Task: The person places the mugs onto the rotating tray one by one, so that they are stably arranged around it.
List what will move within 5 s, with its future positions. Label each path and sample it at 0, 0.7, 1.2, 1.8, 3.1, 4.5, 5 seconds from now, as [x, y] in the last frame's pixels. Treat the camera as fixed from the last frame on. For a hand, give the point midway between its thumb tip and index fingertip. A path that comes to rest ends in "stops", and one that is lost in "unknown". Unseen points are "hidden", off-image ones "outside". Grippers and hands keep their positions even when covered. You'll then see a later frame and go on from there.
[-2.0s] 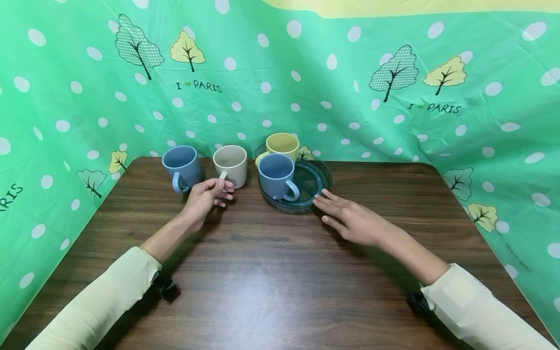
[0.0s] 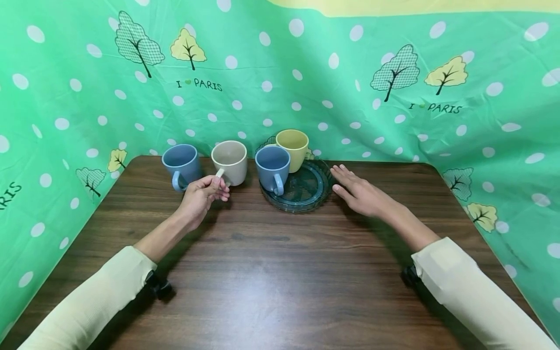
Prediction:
beige mug: [230, 162] [229, 163] [231, 165] [229, 166] [237, 169] [244, 168] [249, 169]
blue mug: [273, 167] [273, 167] [273, 168] [273, 165] hidden [278, 156] [279, 148]
yellow mug: [293, 149] [293, 149] [293, 149] [297, 149] hidden [309, 153] [311, 153]
left hand: [231, 183] [229, 185] [230, 186] [228, 187] [236, 191] [254, 196] [257, 196]
right hand: [342, 178] [335, 170] stops

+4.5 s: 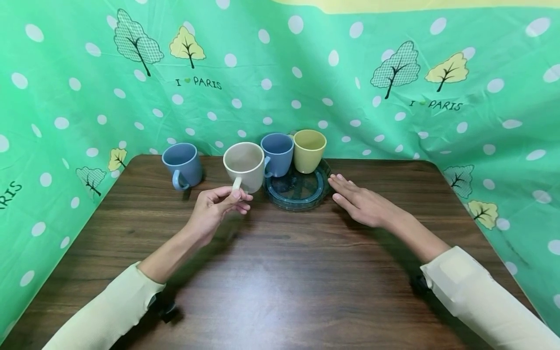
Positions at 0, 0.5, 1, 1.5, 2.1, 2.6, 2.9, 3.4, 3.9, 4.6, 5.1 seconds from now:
beige mug: [244, 166] [249, 167] [260, 169] [278, 170] [286, 172] [284, 173] [282, 173] [278, 172] stops
blue mug: [277, 155] [278, 146] [278, 146] [278, 146] [278, 146] [278, 146] [280, 145] hidden hidden [285, 142] [285, 143]
left hand: [254, 194] [257, 194] [268, 197] [288, 198] [300, 197] [305, 195] [309, 194] [305, 194] [304, 193] [301, 192] [295, 195]

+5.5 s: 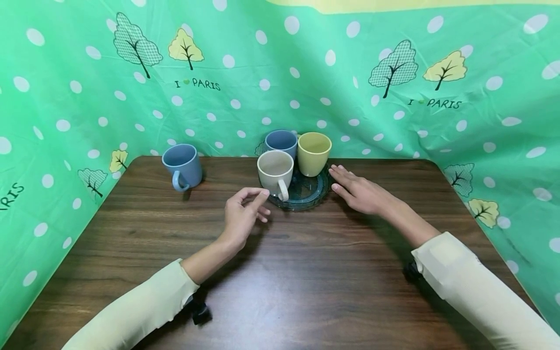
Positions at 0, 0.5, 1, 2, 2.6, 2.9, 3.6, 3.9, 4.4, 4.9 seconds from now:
blue mug: [283, 143] [283, 143] [285, 143] hidden hidden hidden [294, 147] [295, 147] [296, 147] hidden
left hand: [276, 192] [251, 187] [233, 187] [208, 189] [182, 180] [175, 178] [185, 179] [188, 177] [187, 177] [183, 177]

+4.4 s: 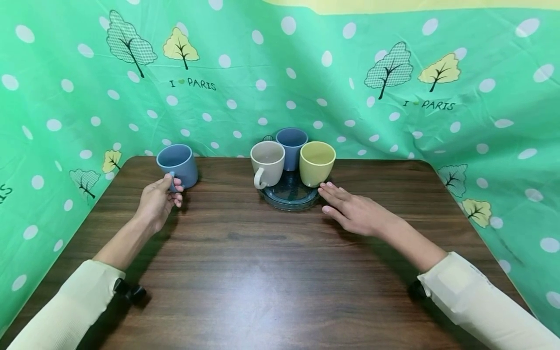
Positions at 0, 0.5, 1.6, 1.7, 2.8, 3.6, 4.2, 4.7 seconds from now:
blue mug: [177, 165] [177, 163] [198, 180] [200, 181] [214, 183] [226, 185] [236, 188] [244, 187]
left hand: [182, 177] [178, 178] [195, 199] [197, 200] [209, 206] [218, 211] [227, 215] [235, 214]

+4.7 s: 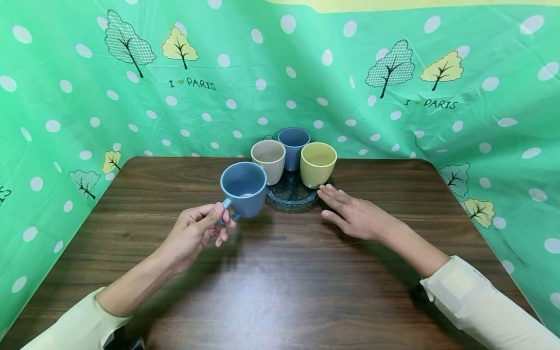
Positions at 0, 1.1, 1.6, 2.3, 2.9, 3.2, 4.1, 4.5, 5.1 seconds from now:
blue mug: [244, 189] [252, 184] [261, 182] [272, 178] [281, 177] [284, 176] [292, 178] stops
left hand: [235, 216] [244, 209] [252, 206] [264, 200] [273, 198] [277, 196] [284, 195] [283, 191] unknown

